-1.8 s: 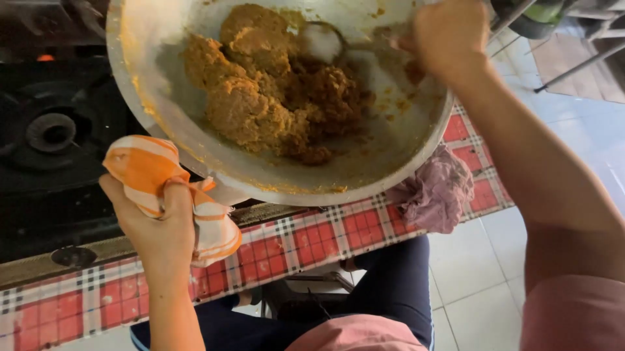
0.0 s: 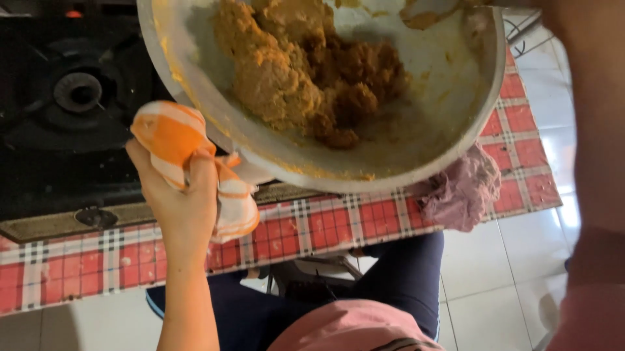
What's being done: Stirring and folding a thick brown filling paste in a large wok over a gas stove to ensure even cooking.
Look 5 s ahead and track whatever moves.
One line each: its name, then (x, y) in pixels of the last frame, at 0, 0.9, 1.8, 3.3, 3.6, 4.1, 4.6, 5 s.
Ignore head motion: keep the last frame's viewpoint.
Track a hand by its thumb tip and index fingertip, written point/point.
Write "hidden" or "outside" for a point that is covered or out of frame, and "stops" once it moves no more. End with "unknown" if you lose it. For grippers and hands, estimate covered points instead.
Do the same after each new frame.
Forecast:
long metal spoon: (464, 6) (384, 34) outside (454, 118) (394, 136) (366, 79) (421, 53) (435, 78)
orange and white striped cloth: (193, 164) (198, 180) (195, 173) (200, 177) (194, 177) (198, 181) (197, 177) (192, 178)
thick brown paste: (298, 70) (308, 77) (309, 77) (309, 77) (306, 79) (306, 64) (319, 57) (319, 67)
left hand: (196, 152)/(168, 134) (195, 162)/(172, 154) (203, 162)/(178, 158) (197, 159)/(177, 155) (191, 161)/(170, 158) (197, 167)/(173, 155) (190, 164)/(173, 155) (193, 162)/(172, 157)
right hand: (525, 5)/(537, 1) (445, 31)/(483, 63) outside (516, 121)/(514, 92) (506, 125)/(447, 120) (387, 80)/(417, 78) (455, 63)/(481, 96) (493, 94)/(529, 128)

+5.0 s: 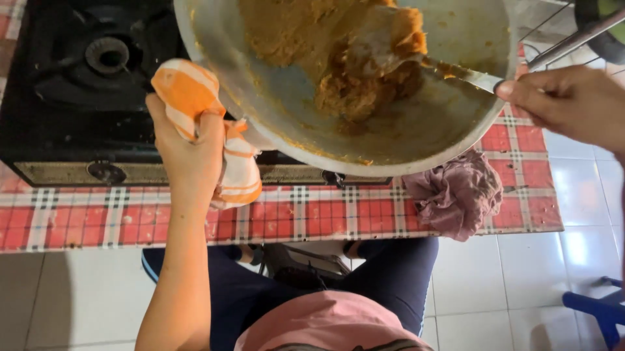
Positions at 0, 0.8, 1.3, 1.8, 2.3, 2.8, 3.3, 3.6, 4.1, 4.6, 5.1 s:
long metal spoon: (444, 68) (452, 61) (456, 58) (439, 105) (377, 32) (442, 49) (451, 20) (459, 44) (383, 61) (562, 23) (468, 82)
thick brown paste: (337, 51) (349, 59) (356, 63) (360, 63) (344, 47) (349, 42) (345, 42) (346, 44) (336, 43) (331, 60) (331, 60)
left hand: (208, 111)/(189, 104) (206, 112)/(187, 106) (209, 109)/(192, 100) (211, 109)/(193, 93) (207, 110)/(188, 88) (213, 112)/(184, 88) (215, 115)/(186, 99) (206, 113)/(187, 101) (205, 113)/(191, 102) (211, 117)/(189, 96) (204, 120)/(190, 92)

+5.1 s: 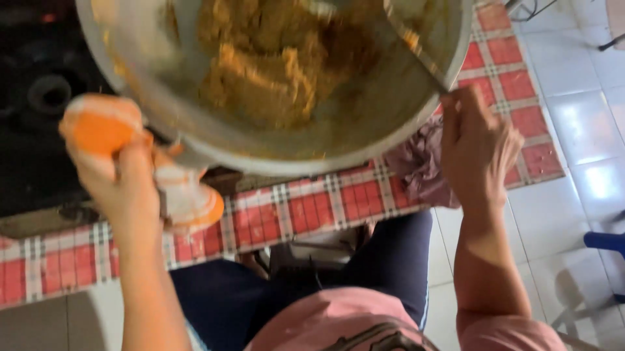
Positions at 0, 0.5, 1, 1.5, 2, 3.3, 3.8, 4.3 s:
long metal spoon: (410, 41) (382, 40) outside outside (349, 45) outside (346, 24) outside
orange and white striped cloth: (137, 156) (135, 160) (141, 159) (129, 155) (145, 161) (128, 147) (129, 151) (117, 148)
thick brown paste: (278, 54) (278, 54) (278, 54) (278, 54) (274, 44) (241, 5) (270, 41) (263, 32)
left hand: (131, 142)/(105, 118) (137, 151)/(111, 134) (155, 137)/(112, 140) (123, 133)/(108, 140) (154, 140)/(123, 136) (141, 137)/(118, 131) (135, 140)/(121, 130) (123, 137)/(116, 128)
right hand: (457, 94)/(455, 110) (459, 94)/(451, 101) (448, 36)/(460, 47) outside (358, 49)/(376, 59) (410, 44)/(415, 55) (368, 45)/(377, 43) outside

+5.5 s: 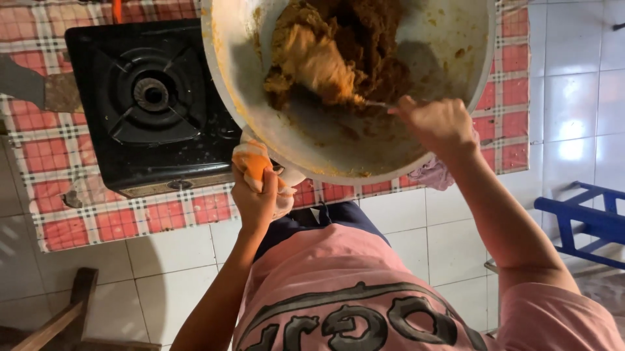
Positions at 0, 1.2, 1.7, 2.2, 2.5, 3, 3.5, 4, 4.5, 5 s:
long metal spoon: (363, 102) (330, 85) (397, 92) (392, 107) (387, 113) (410, 145) (436, 118) (384, 104) (386, 141) (388, 83)
thick brown paste: (334, 54) (331, 53) (338, 65) (343, 66) (349, 33) (343, 63) (343, 34) (344, 41) (334, 62) (327, 56)
right hand: (397, 109)/(415, 115) (343, 102)/(359, 102) (418, 127)/(410, 153) (405, 136)/(392, 162) (404, 151)/(397, 176) (484, 163)/(467, 165) (456, 134)/(485, 147) (396, 133)/(408, 140) (413, 171)/(418, 180) (419, 131)/(416, 123)

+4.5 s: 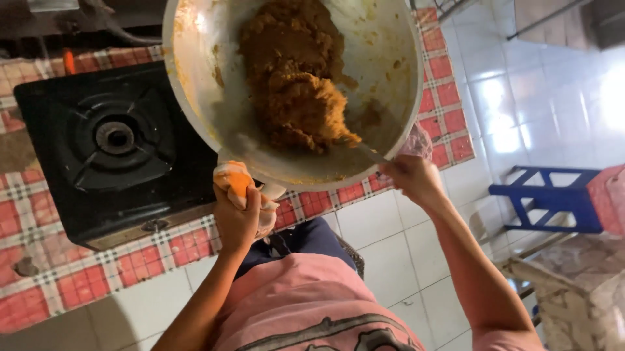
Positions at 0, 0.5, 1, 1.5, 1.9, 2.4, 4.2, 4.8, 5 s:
long metal spoon: (352, 141) (343, 93) (347, 111) (406, 92) (348, 63) (343, 91) hidden (364, 99) (368, 111)
thick brown paste: (295, 76) (287, 74) (287, 95) (295, 81) (298, 64) (291, 61) hidden (285, 89) (282, 93)
right hand: (381, 163)/(386, 171) (377, 130)/(373, 124) (384, 135)/(382, 138) (442, 101)/(449, 120) (366, 69)/(373, 73) (383, 119)/(378, 108) unknown

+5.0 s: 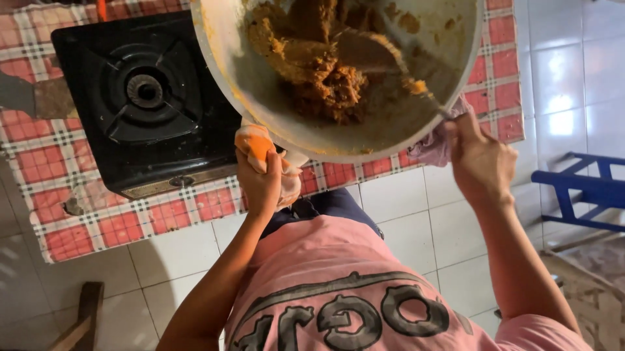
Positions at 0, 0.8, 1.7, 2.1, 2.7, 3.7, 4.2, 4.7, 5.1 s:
long metal spoon: (412, 83) (396, 37) (396, 24) (360, 83) (365, 83) (447, 42) (447, 27) (447, 13) (416, 95)
left hand: (277, 151)/(257, 138) (271, 157)/(259, 150) (270, 156)/(261, 153) (275, 154)/(257, 142) (272, 154)/(258, 147) (273, 150)/(251, 139) (279, 146)/(252, 135) (276, 155)/(248, 147) (270, 162)/(260, 156)
right hand: (444, 126)/(458, 134) (430, 44)/(446, 67) (432, 65)/(435, 59) (382, 106)/(392, 110) (393, 102)/(406, 108) (492, 66)/(508, 93) unknown

